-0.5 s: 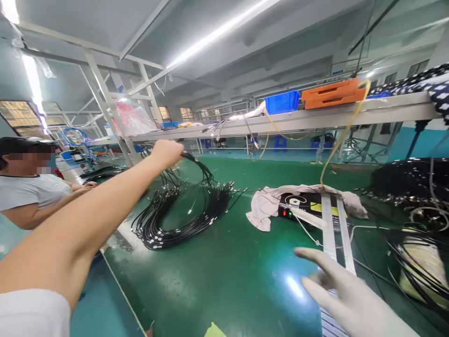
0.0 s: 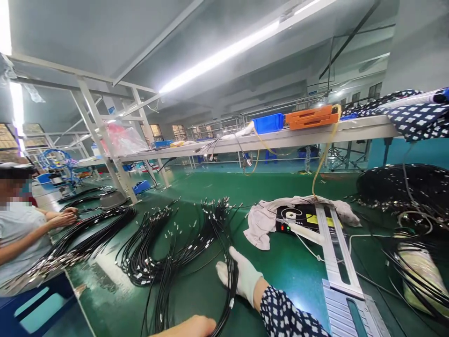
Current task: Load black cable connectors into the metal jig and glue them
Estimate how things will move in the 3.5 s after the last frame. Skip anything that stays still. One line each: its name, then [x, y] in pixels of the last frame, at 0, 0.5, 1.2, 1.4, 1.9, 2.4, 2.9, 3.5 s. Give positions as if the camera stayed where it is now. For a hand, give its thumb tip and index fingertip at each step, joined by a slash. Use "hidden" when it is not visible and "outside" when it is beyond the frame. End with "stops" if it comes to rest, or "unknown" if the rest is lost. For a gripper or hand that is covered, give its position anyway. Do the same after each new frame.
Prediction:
black cable bundle with metal connectors: [217, 323] [238, 302] [267, 272] [274, 275] [273, 278] [285, 271] [324, 305] [286, 290]
left hand: outside [212, 228]/[210, 225] [248, 254]/[254, 238] [269, 232]/[277, 225] [290, 265]/[279, 210] [285, 238]/[284, 224] [310, 255]/[299, 235] [248, 199]/[255, 196]

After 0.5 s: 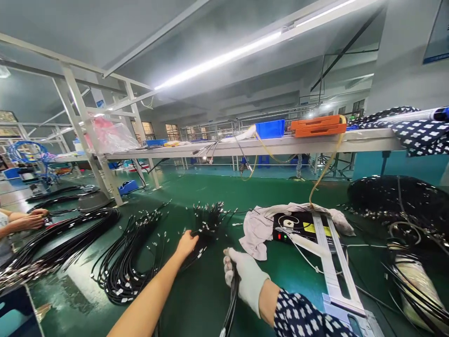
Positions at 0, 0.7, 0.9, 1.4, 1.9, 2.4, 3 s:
black cable bundle with metal connectors: [236, 329] [271, 293] [285, 303] [293, 315] [302, 301] outside [309, 330]
left hand: [205, 237]/[203, 233] [253, 274]/[255, 252] [281, 251]/[284, 240] [317, 300]/[291, 226] [301, 260]/[296, 241] [333, 283]/[313, 255] [262, 215]/[266, 210]

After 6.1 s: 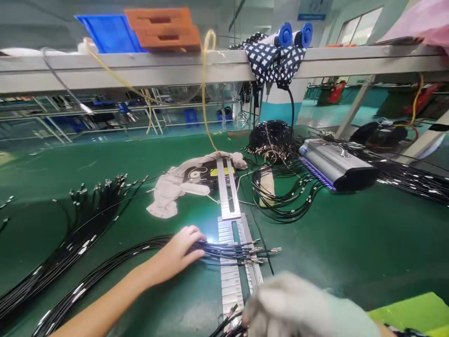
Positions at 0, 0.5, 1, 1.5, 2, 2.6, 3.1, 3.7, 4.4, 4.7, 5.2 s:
black cable bundle with metal connectors: [105, 276] [122, 259] [151, 248] [165, 242] [168, 240] [167, 239] [168, 238] [158, 249] [159, 245] [162, 243] [165, 242]
left hand: [205, 252]/[209, 245] [195, 255]/[191, 263] [207, 258]/[208, 261] [215, 238]/[225, 236] [215, 238]/[228, 235] [216, 240]/[225, 237] [216, 239]/[225, 237] [216, 251]/[228, 241] [211, 243]/[222, 240] [212, 243]/[225, 241] [213, 243]/[226, 239]
right hand: [261, 261]/[252, 289] [245, 213]/[240, 216] [259, 226]/[253, 215] [256, 226]/[250, 221] [255, 229]/[249, 223] [254, 229]/[248, 224] [254, 229]/[248, 224] [258, 226]/[252, 222] [261, 230]/[255, 223] stops

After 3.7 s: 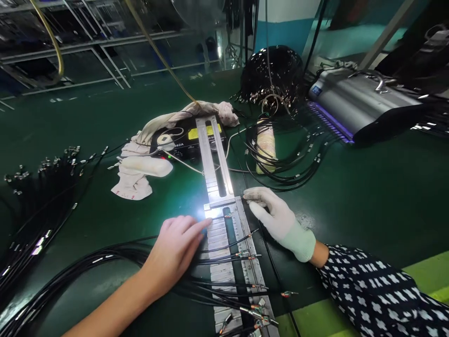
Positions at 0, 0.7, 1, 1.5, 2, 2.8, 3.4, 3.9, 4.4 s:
black cable bundle with metal connectors: [109, 260] [108, 257] [113, 253] [117, 252] [110, 256] [111, 254] [114, 249] [109, 256] [116, 251]
left hand: [202, 238]/[215, 225] [193, 232]/[207, 226] [195, 231]/[211, 226] [196, 231]/[213, 223] [192, 241]/[211, 226] [193, 239]/[210, 232] [189, 244]/[211, 231] [211, 256]/[218, 258] [193, 243]/[214, 236]
right hand: [253, 205]/[245, 200] [257, 209]/[249, 201] [255, 210]/[248, 201] [254, 211]/[246, 203] [252, 213]/[243, 209] [254, 224]/[245, 222] [256, 225]/[236, 224] [260, 221]/[245, 220] [257, 219]/[244, 219]

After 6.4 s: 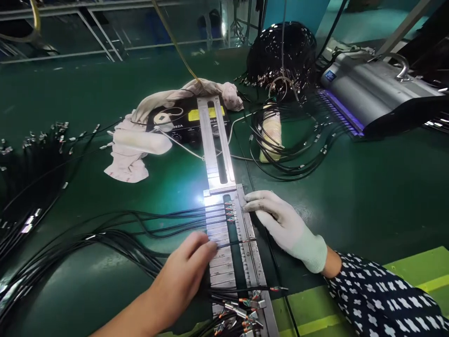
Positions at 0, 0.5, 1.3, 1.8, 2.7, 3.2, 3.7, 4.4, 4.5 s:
black cable bundle with metal connectors: [98, 239] [108, 231] [118, 223] [121, 223] [53, 267] [55, 262] [71, 251] [107, 229] [108, 227]
left hand: [206, 255]/[219, 246] [187, 241]/[211, 228] [191, 242]/[212, 227] [185, 239]/[211, 228] [173, 296]/[181, 297] [188, 292]/[195, 289] [183, 254]/[191, 246] [205, 243]/[218, 233] [205, 245]/[219, 233]
right hand: [260, 211]/[245, 213] [259, 211]/[245, 212] [259, 211]/[245, 213] [260, 212]/[246, 213] [266, 229]/[251, 229] [266, 226]/[251, 228] [264, 226]/[250, 227] [261, 222]/[249, 221] [261, 222]/[248, 221]

